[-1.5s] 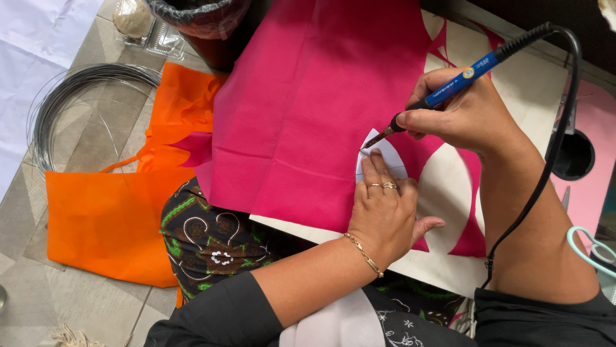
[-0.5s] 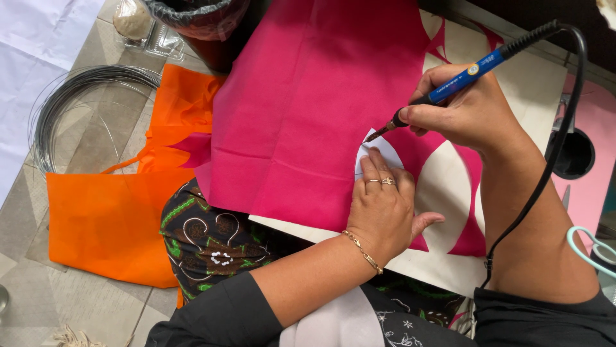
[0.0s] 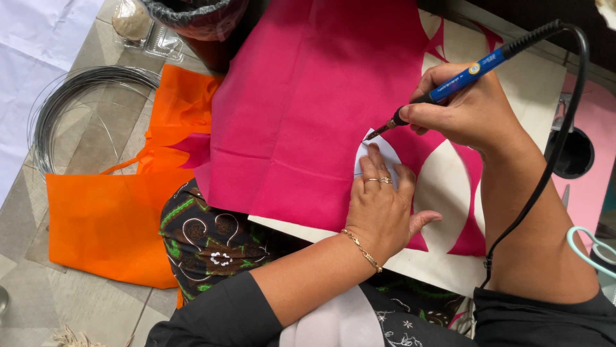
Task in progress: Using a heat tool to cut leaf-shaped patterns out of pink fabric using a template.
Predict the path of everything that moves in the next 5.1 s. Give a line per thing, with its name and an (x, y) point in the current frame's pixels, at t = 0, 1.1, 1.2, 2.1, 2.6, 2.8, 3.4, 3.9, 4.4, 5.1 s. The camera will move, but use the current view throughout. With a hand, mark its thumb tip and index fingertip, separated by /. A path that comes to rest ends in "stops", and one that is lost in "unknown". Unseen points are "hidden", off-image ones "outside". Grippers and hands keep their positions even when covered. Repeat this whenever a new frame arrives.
blue soldering iron: (448, 89) (451, 85) (451, 85) (454, 84) (455, 83) (456, 82) (458, 80) (460, 78) (461, 77) (460, 192)
white leaf-shaped paper template: (382, 162) (379, 164) (379, 164) (377, 162) (375, 162) (376, 162) (376, 161) (376, 161) (376, 160) (389, 196)
left hand: (442, 217)/(397, 165) (441, 216)/(400, 163) (441, 216)/(401, 162) (442, 212)/(399, 159) (442, 207)/(383, 144) (441, 204)/(384, 143) (441, 203)/(383, 142) (441, 203)/(384, 143) (439, 203)/(384, 144) (357, 186)/(343, 153)
right hand: (402, 112)/(416, 110) (406, 108)/(420, 103) (406, 107)/(419, 103) (408, 105)/(422, 100) (410, 103)/(424, 98) (411, 102)/(423, 97) (414, 100)/(427, 94) (417, 97)/(427, 92) (416, 96)/(428, 92) (425, 173)/(427, 164)

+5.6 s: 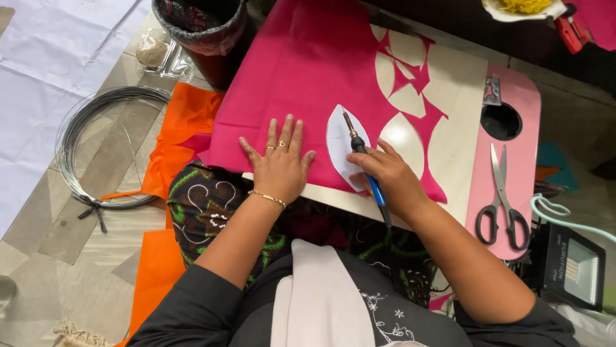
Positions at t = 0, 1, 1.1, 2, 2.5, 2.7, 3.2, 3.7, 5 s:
blue soldering iron: (367, 170) (366, 175) (366, 175) (392, 186) (394, 175) (383, 168) (379, 167) (377, 173) (376, 180)
left hand: (314, 152)/(302, 123) (329, 192)/(328, 175) (325, 192)/(324, 175) (356, 218)/(354, 187) (352, 200)/(350, 166) (342, 207)/(342, 176) (349, 171)/(350, 153) (345, 196)/(345, 183) (349, 169)/(344, 122)
right hand: (351, 175)/(347, 158) (351, 187)/(349, 169) (352, 187)/(350, 169) (370, 188)/(369, 174) (367, 177)/(383, 156) (355, 181)/(372, 149) (354, 178)/(366, 151) (355, 180)/(364, 156) (357, 180)/(361, 160)

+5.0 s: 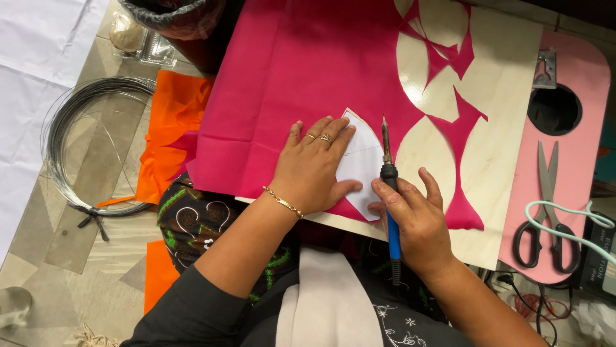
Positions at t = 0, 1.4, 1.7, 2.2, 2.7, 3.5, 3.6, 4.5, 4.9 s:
blue soldering iron: (392, 207) (462, 298) (455, 296) (450, 292) (475, 306) (504, 273) (503, 269) (474, 203) (470, 200)
left hand: (359, 187)/(351, 129) (361, 215)/(351, 126) (360, 221)/(351, 127) (360, 220)/(351, 127) (364, 220)/(352, 128) (377, 217)/(349, 128) (378, 219)/(349, 127) (375, 214)/(350, 128) (375, 213)/(351, 128)
right hand: (369, 205)/(374, 183) (435, 284)/(437, 272) (426, 279)/(431, 270) (420, 276)/(424, 266) (446, 288)/(450, 276) (467, 256)/(478, 245) (468, 256)/(473, 245) (445, 211)/(446, 205) (444, 211)/(444, 203)

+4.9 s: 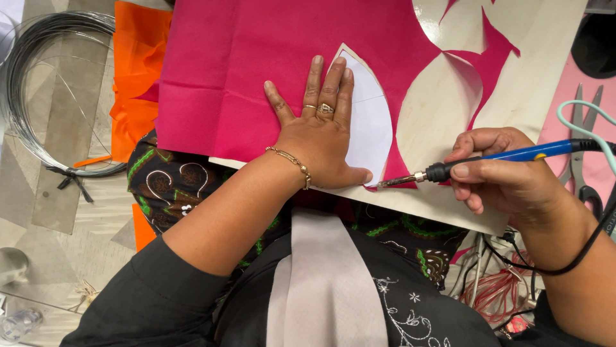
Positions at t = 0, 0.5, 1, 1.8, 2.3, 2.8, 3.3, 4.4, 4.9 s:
blue soldering iron: (489, 161) (486, 161) (487, 159) (495, 160) (500, 161) (565, 195) (591, 89) (582, 19) (582, 19)
right hand: (455, 174)/(457, 165) (452, 176)/(459, 165) (451, 173)/(457, 166) (456, 171)/(463, 165) (462, 173)/(467, 164) (519, 192)/(541, 180) outside (563, 54)/(571, 25) (402, 117)/(406, 95)

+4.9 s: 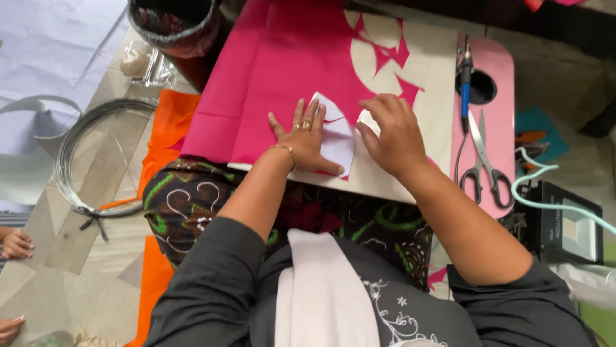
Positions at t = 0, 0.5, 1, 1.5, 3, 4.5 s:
left hand: (344, 172)/(323, 106) (345, 177)/(322, 107) (315, 145)/(306, 126) (281, 224)/(271, 216) (277, 231)/(275, 226) (276, 215)/(287, 207)
right hand: (359, 128)/(357, 112) (354, 213)/(364, 208) (342, 169)/(345, 149) (341, 169)/(343, 150) (343, 170)/(346, 152) (381, 122)/(380, 110)

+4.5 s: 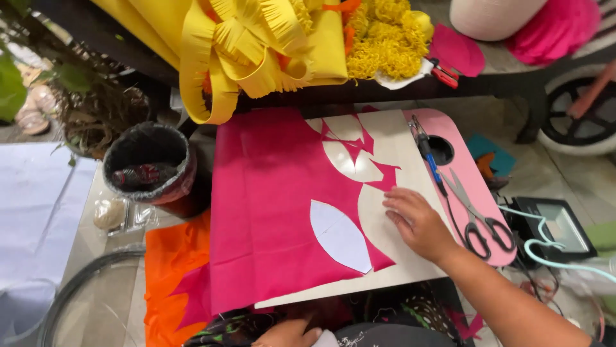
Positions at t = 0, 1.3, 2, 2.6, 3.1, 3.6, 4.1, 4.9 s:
white leaf-shaped paper template: (340, 236) (340, 236) (340, 236) (340, 236) (371, 256) (361, 265) (351, 274) (318, 257)
large pink fabric sheet: (279, 198) (288, 181) (288, 185) (286, 190) (279, 191) stops
pink fabric leaf cutout: hidden hidden hidden hidden hidden (388, 233) (378, 262) (478, 50)
left hand: (324, 338)/(326, 319) (317, 208)/(305, 186) (327, 213)/(306, 184) (334, 238)/(317, 209) (313, 238)/(302, 214) (337, 245)/(317, 222) (357, 255)/(347, 270) (293, 237)/(300, 236)
right hand: (388, 215)/(382, 204) (368, 191)/(364, 185) (387, 312)/(378, 285) (384, 287)/(379, 261) (414, 276)/(408, 274) (429, 232)/(430, 221) (399, 259)/(393, 240) (491, 63)/(510, 57)

